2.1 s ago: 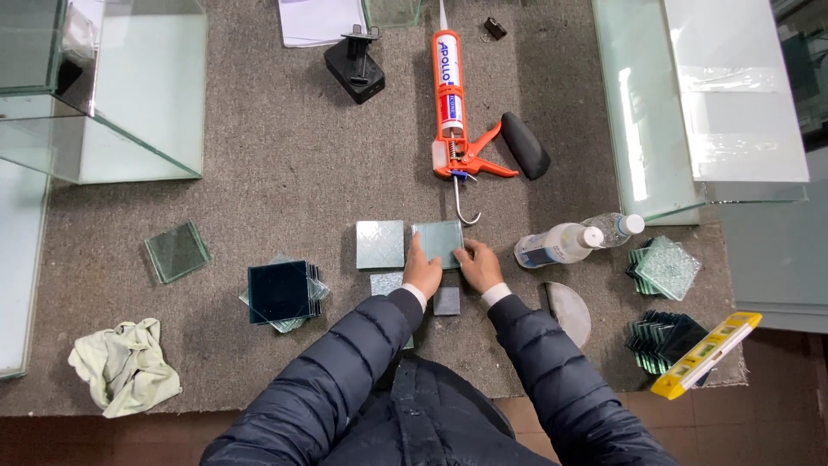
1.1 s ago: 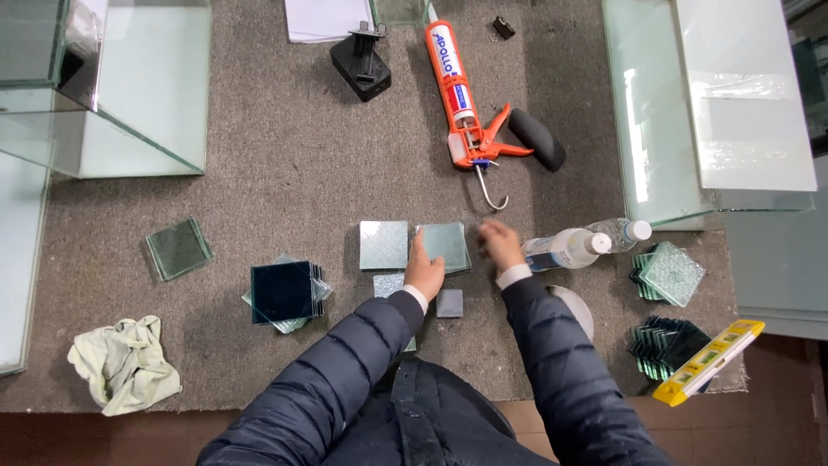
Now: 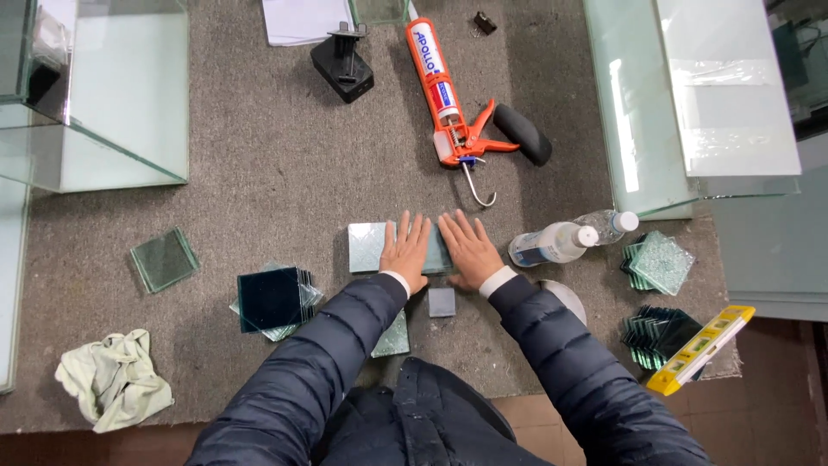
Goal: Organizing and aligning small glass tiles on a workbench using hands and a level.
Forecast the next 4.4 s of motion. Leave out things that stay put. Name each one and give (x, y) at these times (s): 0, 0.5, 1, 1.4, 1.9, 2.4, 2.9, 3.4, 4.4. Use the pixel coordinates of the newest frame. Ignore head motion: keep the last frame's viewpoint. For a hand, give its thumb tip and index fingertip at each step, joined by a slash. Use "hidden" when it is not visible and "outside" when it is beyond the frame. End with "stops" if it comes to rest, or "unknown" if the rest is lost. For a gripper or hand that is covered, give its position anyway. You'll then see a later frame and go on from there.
clear square glass tile: (164, 260) (164, 260) (164, 260) (164, 260) (164, 260) (168, 258) (193, 254) (187, 257) (240, 299)
left hand: (425, 280)/(428, 221) (422, 271)/(428, 218) (420, 273)/(426, 215) (428, 280)/(415, 213) (215, 363)/(209, 338) (167, 277)/(159, 266) (179, 269)/(180, 259) (177, 271)/(182, 262) (225, 301)/(235, 281)
right hand: (455, 283)/(441, 221) (452, 274)/(436, 212) (449, 277)/(434, 210) (447, 283)/(451, 217) (356, 333)/(355, 315) (171, 277)/(187, 250) (205, 261)/(219, 241) (200, 266)/(213, 244) (253, 274)/(260, 275)

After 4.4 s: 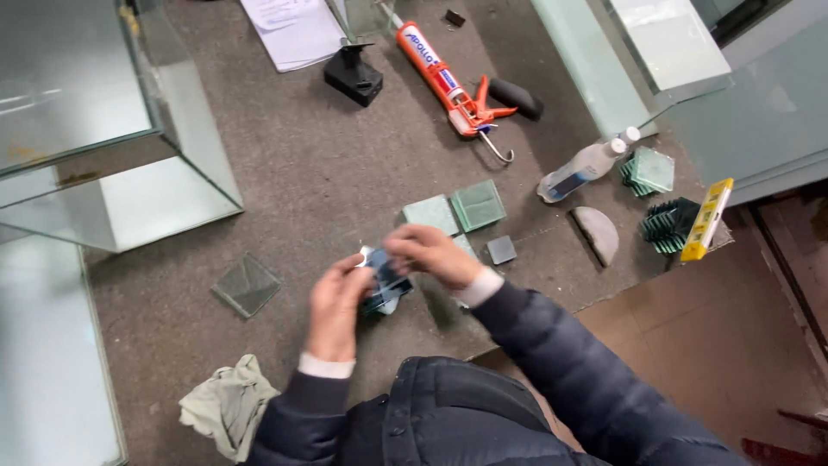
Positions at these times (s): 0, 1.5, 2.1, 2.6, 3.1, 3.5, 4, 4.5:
clear square glass tile: (383, 267) (481, 203) stops
left hand: (371, 272)/(366, 257) (470, 209)/(448, 201) (475, 211)/(451, 205) (475, 215)/(454, 206) (470, 217)/(448, 207) (478, 213)/(456, 202) (503, 223)/(472, 207) (413, 340)/(408, 318)
right hand: (388, 242)/(385, 246) (495, 205)/(496, 189) (499, 208)/(499, 193) (501, 200)/(499, 186) (505, 200)/(502, 186) (500, 203)/(500, 188) (517, 211)/(517, 193) (479, 317)/(462, 290)

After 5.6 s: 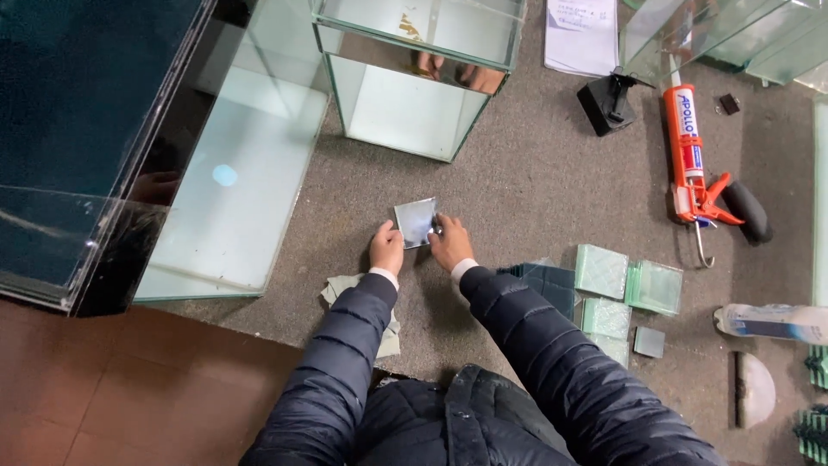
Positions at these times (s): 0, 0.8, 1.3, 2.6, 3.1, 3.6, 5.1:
clear square glass tile: (417, 223) (416, 229) (555, 346) (663, 286) (667, 288) (667, 288) hidden
clear square glass tile: hidden hidden (429, 223) (429, 223) (429, 223) (429, 223) (693, 305)
left hand: (399, 232)/(391, 219) (401, 242)/(400, 238) (533, 339)/(534, 332) (583, 364)/(584, 352) (547, 352)/(549, 340) (495, 336)/(507, 327) unknown
right hand: (429, 234)/(438, 216) (432, 255)/(450, 231) (562, 353)/(554, 354) (664, 293)/(667, 295) (669, 292)/(688, 292) (468, 244)/(462, 211) (633, 338)/(680, 284)

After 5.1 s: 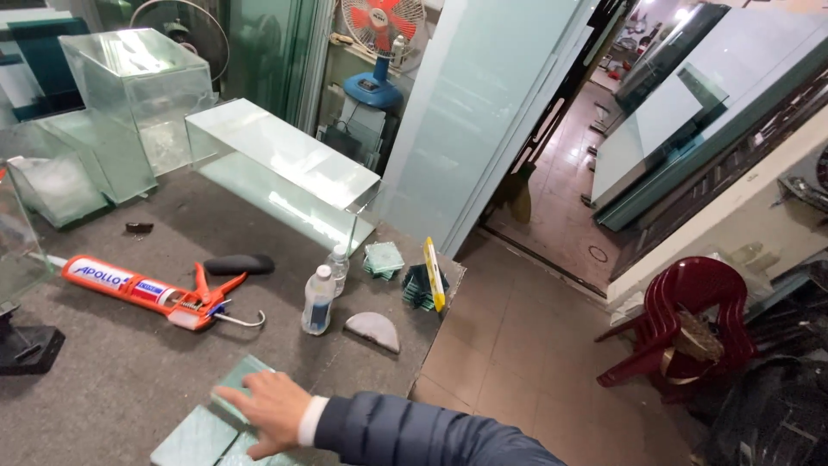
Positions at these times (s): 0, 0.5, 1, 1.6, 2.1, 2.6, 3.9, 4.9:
stack of clear green glass tiles: (243, 386) (243, 386) (243, 386) (243, 386) (251, 367) stops
clear square glass tile: (242, 386) (246, 372) stops
right hand: (252, 456)/(216, 390) (285, 399)/(249, 352) (279, 381)/(216, 366) (270, 382)/(209, 366) (269, 352)/(270, 335) (259, 354)/(258, 339) (319, 398)/(283, 382) (265, 440)/(235, 410)

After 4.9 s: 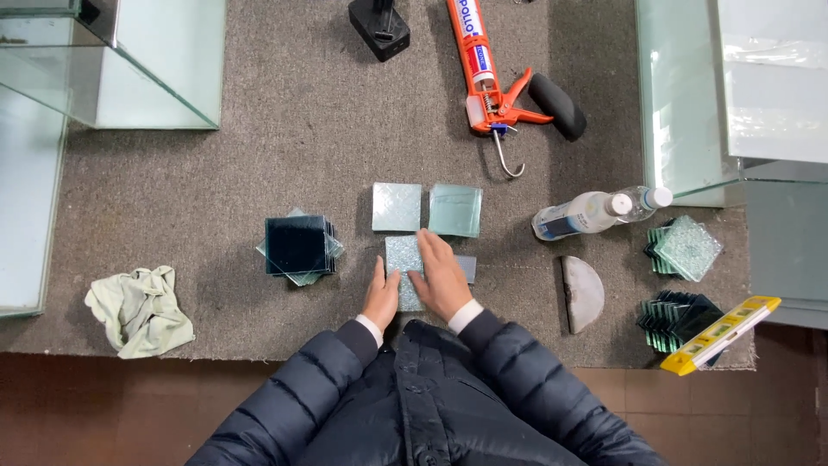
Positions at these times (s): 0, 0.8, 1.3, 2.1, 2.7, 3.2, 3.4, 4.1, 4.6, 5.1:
yellow spirit level: (721, 335) (721, 335) (721, 335) (721, 335) (721, 335) (721, 335) (721, 335) (716, 329) (734, 336) (689, 322)
left hand: (397, 272)/(379, 256) (413, 315)/(396, 252) (403, 318)/(380, 257) (489, 405)/(510, 354) (604, 318)/(608, 304) (582, 329)/(570, 308) (623, 346)/(612, 326) (661, 352)/(651, 344) (697, 361)/(665, 339) (634, 297)/(616, 294)
right hand: (411, 272)/(417, 232) (409, 259)/(399, 234) (445, 279)/(443, 247) (502, 333)/(466, 314) (590, 335)/(617, 312) (642, 350)/(668, 319) (765, 382)/(791, 367) (725, 374)/(719, 366) (749, 358)/(743, 346) (748, 319)/(711, 313)

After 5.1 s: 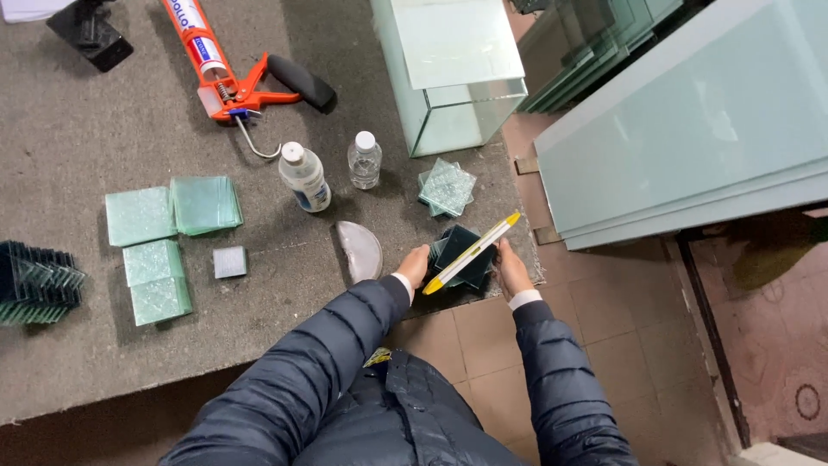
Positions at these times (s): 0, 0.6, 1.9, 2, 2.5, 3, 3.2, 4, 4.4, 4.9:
yellow spirit level: (472, 252) (473, 254) (455, 250) (448, 248) (424, 229) (414, 216) stops
staggered stack of dark glass tiles: (461, 260) (463, 258) (447, 255) (440, 253) (417, 235) (408, 225) stops
fanned stack of patterned glass tiles: (446, 188) (446, 188) (446, 188) (446, 188) (446, 188) (446, 188) (446, 188) (454, 193) (453, 193) (470, 203)
left hand: (428, 244)/(424, 247) (443, 238)/(423, 238) (436, 229)/(422, 238) (430, 226)/(416, 235) (407, 207)/(394, 217) (377, 199)/(371, 202) (383, 219)/(385, 208) (471, 202)/(455, 213) (455, 206)/(449, 214) (480, 218)/(467, 229)
right hand: (502, 233)/(488, 239) (505, 261)/(489, 261) (486, 259)/(467, 259) (481, 257)/(461, 257) (460, 244)/(440, 245) (459, 241)/(449, 239) (485, 203)/(491, 190) (436, 166)/(438, 162) (437, 166)/(434, 163) (462, 182)/(457, 175)

